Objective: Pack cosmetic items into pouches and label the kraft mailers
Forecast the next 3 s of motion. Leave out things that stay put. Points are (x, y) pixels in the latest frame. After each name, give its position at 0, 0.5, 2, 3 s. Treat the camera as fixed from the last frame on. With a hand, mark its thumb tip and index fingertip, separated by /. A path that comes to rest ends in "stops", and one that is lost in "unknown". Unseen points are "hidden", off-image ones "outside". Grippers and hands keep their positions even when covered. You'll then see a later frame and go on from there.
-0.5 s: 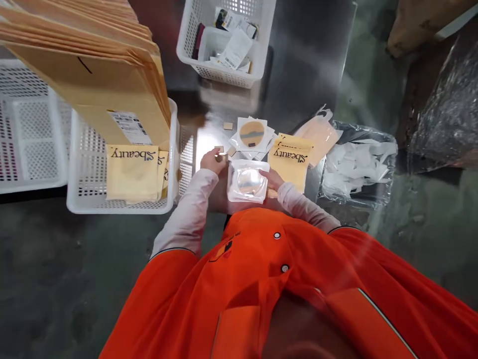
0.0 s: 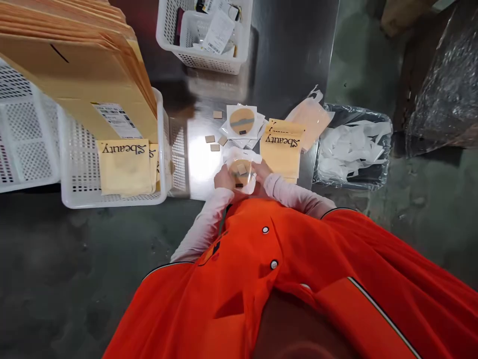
yellow beauty pouch: (280, 156) (280, 156) (278, 155) (272, 173)
clear sachet with round tan pad: (240, 173) (246, 173) (262, 174) hidden
left hand: (237, 175)/(231, 167) (249, 183)/(234, 167) (259, 176)/(257, 171) unknown
right hand: (249, 162)/(249, 159) (257, 164)/(256, 165) (267, 165)/(263, 164) (251, 183)/(253, 185)

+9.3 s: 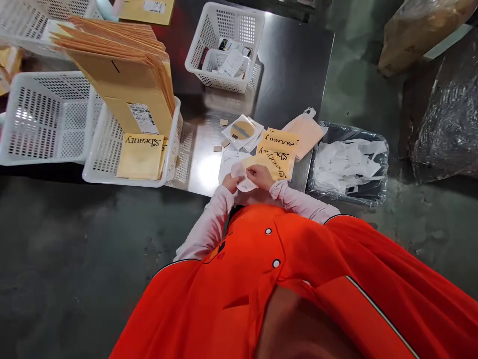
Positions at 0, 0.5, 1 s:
yellow beauty pouch: (264, 170) (257, 186) (242, 179)
left hand: (247, 174)/(244, 171) (246, 180)/(244, 175) (232, 182)/(230, 182)
right hand: (247, 172)/(245, 174) (239, 167)/(241, 168) (231, 154)/(234, 156)

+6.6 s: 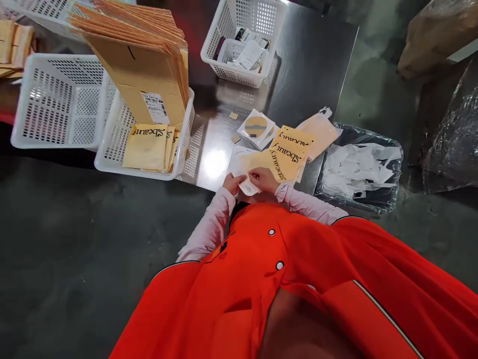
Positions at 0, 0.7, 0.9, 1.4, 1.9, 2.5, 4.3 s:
yellow beauty pouch: (266, 168) (259, 180) (258, 180) (251, 171) (206, 159) (147, 142) (147, 142)
yellow beauty pouch: (288, 156) (288, 156) (288, 156) (288, 156) (279, 165) (281, 158) (281, 158)
clear sachet with round tan pad: (256, 126) (256, 126) (256, 126) (256, 126) (256, 126) (256, 123) (207, 158)
white printed card: (240, 160) (240, 160) (240, 160) (240, 160) (240, 160) (242, 151) (209, 150)
left hand: (250, 172)/(245, 168) (247, 166)/(243, 167) (247, 163)/(243, 164) (240, 174)/(236, 176) unknown
right hand: (249, 176)/(248, 181) (243, 162)/(241, 160) (241, 162)/(243, 163) (243, 143)/(246, 144) (280, 170)/(297, 158) (262, 136)/(271, 124) (234, 140)/(234, 140)

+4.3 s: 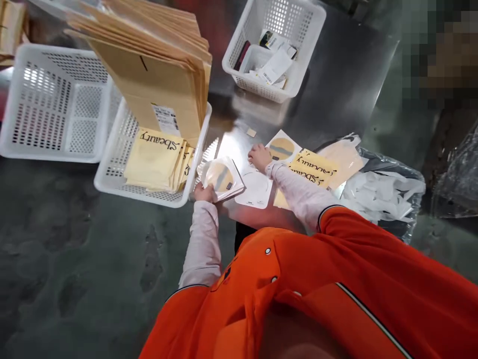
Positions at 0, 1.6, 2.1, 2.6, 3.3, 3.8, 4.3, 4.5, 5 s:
yellow beauty pouch: (302, 182) (302, 182) (302, 182) (298, 201) (296, 199) (299, 199) (295, 197) (293, 205) (284, 222)
clear sachet with round tan pad: (219, 177) (279, 199) (281, 198) (276, 201) (276, 201) (275, 217) hidden hidden hidden
white printed card: (228, 182) (291, 212) (293, 212) (290, 218) (288, 217) hidden hidden hidden hidden
left hand: (213, 184)/(210, 179) (276, 201)/(269, 188) (275, 199)/(269, 185) (269, 202)/(266, 190) (269, 202)/(265, 190) (264, 218)/(264, 210) (278, 219)/(269, 197) (273, 215)/(257, 191) (277, 211)/(268, 205)
right hand: (250, 158)/(248, 157) (280, 205)/(278, 204) (280, 206)/(278, 208) (270, 214)/(267, 216) (281, 217)/(272, 211) (281, 204)/(278, 211) (270, 208)/(269, 210) (271, 200)/(269, 204) (267, 205)/(266, 198)

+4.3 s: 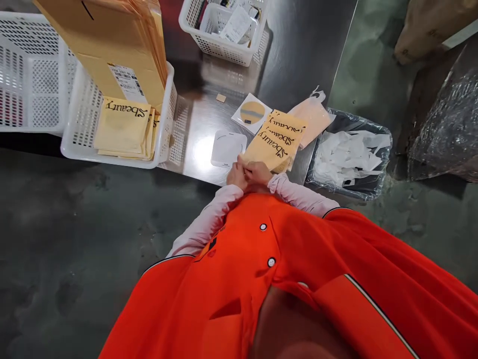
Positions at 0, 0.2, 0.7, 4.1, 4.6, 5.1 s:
yellow beauty pouch: (265, 153) (263, 158) (253, 172) (123, 123) stops
clear sachet with round tan pad: (252, 113) (252, 113) (252, 113) (245, 153) (242, 152) (256, 150)
white printed card: (228, 149) (228, 149) (228, 149) (246, 163) (243, 155) (257, 151)
left hand: (254, 179)/(244, 161) (245, 170)/(231, 154) (249, 167)/(241, 164) (235, 157)/(232, 157) (240, 168)/(229, 150) (251, 159)/(249, 145)
right hand: (246, 169)/(246, 173) (244, 160)/(244, 166) (237, 159)/(238, 155) (252, 151)/(249, 149) (254, 153)/(249, 155) (257, 165)/(258, 168)

